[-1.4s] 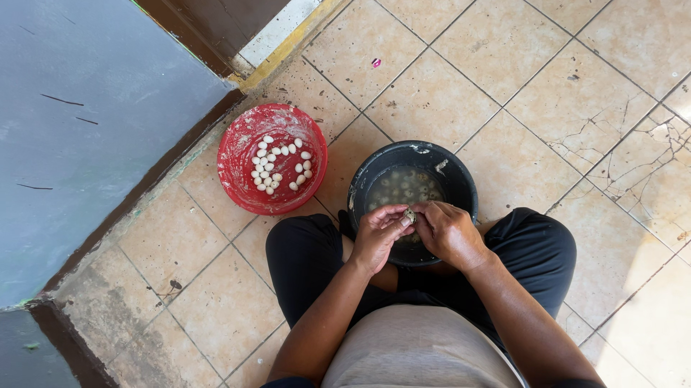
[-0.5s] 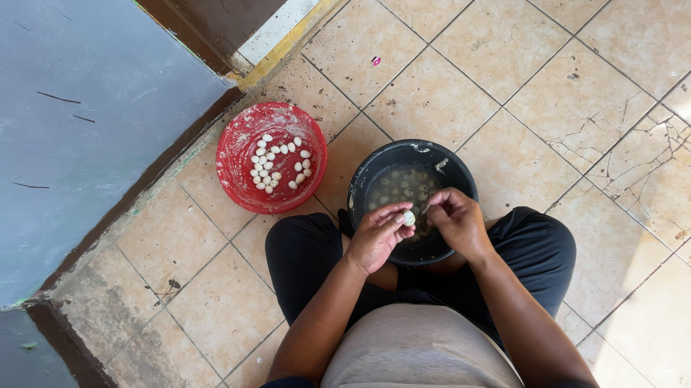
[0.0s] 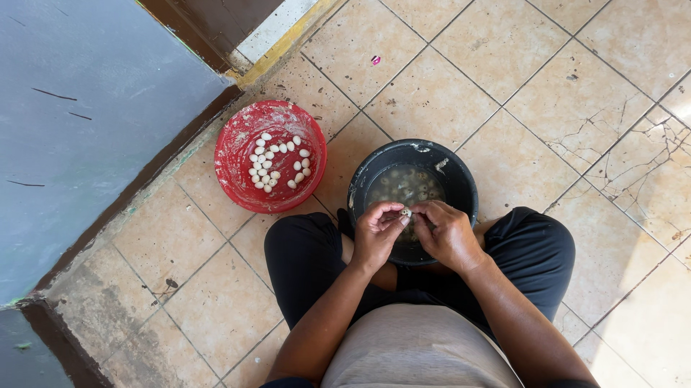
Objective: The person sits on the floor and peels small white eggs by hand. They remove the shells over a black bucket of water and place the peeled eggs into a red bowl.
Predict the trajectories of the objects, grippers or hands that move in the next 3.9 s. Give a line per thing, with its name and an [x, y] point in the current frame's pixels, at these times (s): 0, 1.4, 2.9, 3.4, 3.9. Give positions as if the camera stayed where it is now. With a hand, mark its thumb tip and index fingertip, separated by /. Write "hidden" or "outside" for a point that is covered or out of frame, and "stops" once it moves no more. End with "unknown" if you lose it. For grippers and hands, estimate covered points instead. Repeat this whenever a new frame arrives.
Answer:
left hand: [407, 219]/[404, 207] [411, 225]/[408, 204] [411, 225]/[415, 212] [392, 211]/[392, 206] [404, 227]/[401, 216]
right hand: [413, 217]/[414, 209] [418, 219]/[415, 211] [425, 219]/[427, 214] [416, 214]/[419, 207] [407, 222]/[404, 217]

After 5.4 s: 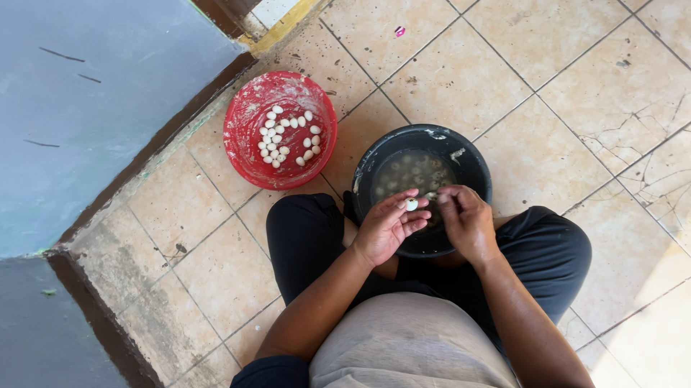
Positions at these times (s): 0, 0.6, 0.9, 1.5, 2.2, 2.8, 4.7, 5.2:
small quail egg: [411, 204] [416, 208] [400, 202] [351, 181] [303, 160] stops
left hand: [404, 204]/[415, 193] [415, 210]/[421, 201] [396, 204]/[401, 186] [301, 164]/[297, 150] [412, 203]/[412, 188] [411, 212]/[411, 197] [394, 210]/[402, 198] [397, 209]/[405, 198]
right hand: [444, 196]/[442, 195] [424, 202]/[424, 196] [453, 188]/[449, 180] [426, 190]/[430, 178] [419, 197]/[413, 194] [419, 208]/[426, 199] outside/[544, 382] [442, 242]/[451, 244]

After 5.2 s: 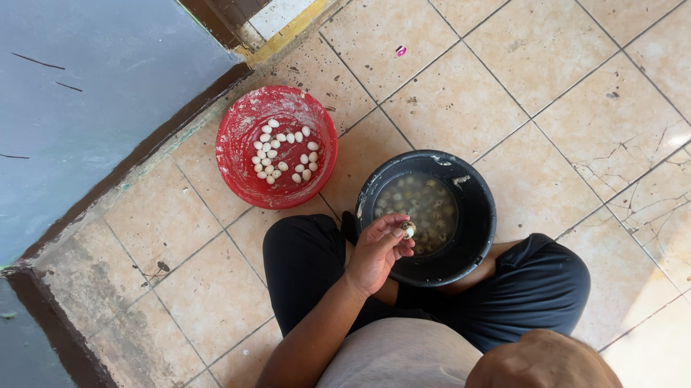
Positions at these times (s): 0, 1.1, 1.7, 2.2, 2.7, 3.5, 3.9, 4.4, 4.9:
left hand: [400, 232]/[407, 221] [408, 240]/[408, 229] [405, 238]/[413, 227] [408, 239]/[404, 228] [406, 238]/[416, 223] [418, 250]/[412, 237] [407, 237]/[413, 223] [405, 234]/[410, 226] [411, 239]/[409, 231]
right hand: [451, 272]/[459, 274] [420, 235]/[422, 230] [443, 220]/[438, 215] [416, 240]/[417, 234] [428, 232]/[428, 227] [424, 233]/[422, 227] [427, 233]/[427, 229] [444, 218]/[442, 213] [422, 237]/[420, 231]

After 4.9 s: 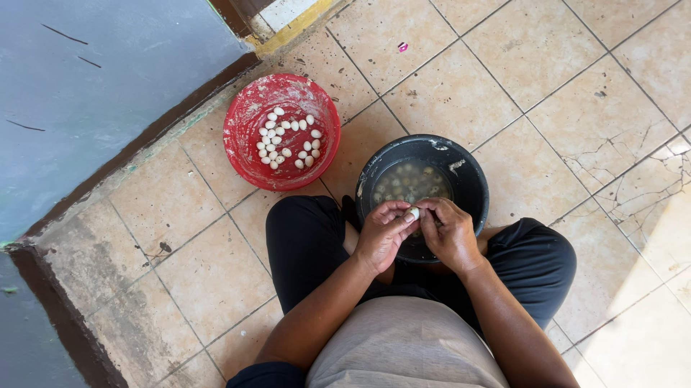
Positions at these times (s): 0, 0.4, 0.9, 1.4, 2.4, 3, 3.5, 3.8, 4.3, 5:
small quail egg: [413, 213] [412, 214] [408, 214] [408, 218] [409, 225] [414, 222] [416, 222] [410, 226] [401, 221] [396, 219]
left hand: [410, 216]/[408, 208] [403, 209]/[412, 204] [416, 221]/[414, 198] [414, 228]/[414, 201] [411, 234]/[411, 207] [416, 229]/[422, 211] [417, 229]/[424, 211] [410, 227]/[418, 216] [405, 223]/[403, 218] [386, 216]/[392, 205]
right hand: [421, 211]/[419, 205] [421, 212]/[420, 208] [431, 208]/[427, 204] [416, 218]/[414, 211] [416, 224]/[419, 217] [422, 227]/[419, 219] [427, 223]/[429, 217] [423, 226]/[423, 221] [409, 228]/[411, 218] [436, 208]/[431, 202]

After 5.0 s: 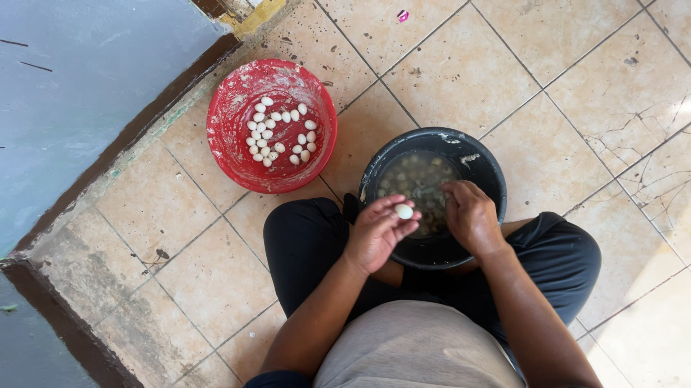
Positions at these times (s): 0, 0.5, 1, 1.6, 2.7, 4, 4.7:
small quail egg: hidden hidden hidden [430, 201] [460, 190] [428, 208] [434, 213]
left hand: [393, 209]/[399, 196] [298, 148]/[291, 135] [390, 204]/[392, 194] [425, 203]/[429, 193] [418, 185]/[412, 184] [429, 210]/[428, 198] [433, 216]/[434, 203]
right hand: [448, 198]/[443, 190] [417, 174]/[413, 163] [420, 209]/[412, 196] [432, 208]/[431, 198] [455, 195]/[464, 183] [436, 207]/[440, 199] [443, 215]/[447, 207]

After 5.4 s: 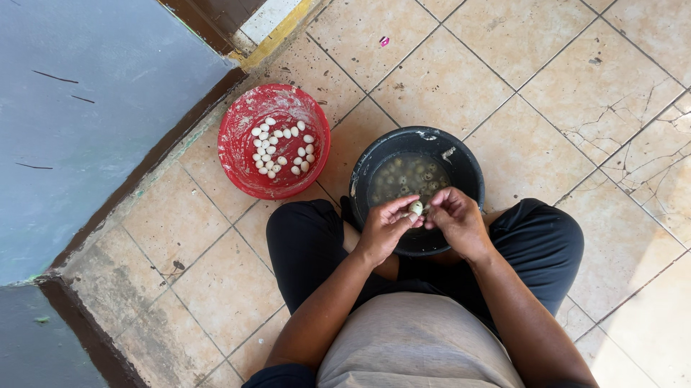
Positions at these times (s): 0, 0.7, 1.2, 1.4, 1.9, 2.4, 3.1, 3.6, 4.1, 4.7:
left hand: [416, 216]/[420, 198] [421, 223]/[421, 206] [413, 217]/[410, 196] [407, 217]/[403, 190] [410, 214]/[412, 200] [416, 221]/[414, 208] [410, 214]/[417, 208] [409, 212]/[411, 201] stops
right hand: [433, 205]/[433, 202] [425, 213]/[427, 206] [417, 225]/[413, 213] [417, 226]/[408, 214] [422, 209]/[420, 203] [419, 214]/[419, 206] [429, 208]/[427, 205] [417, 213]/[416, 205] [422, 211]/[424, 206] [428, 212]/[424, 204]

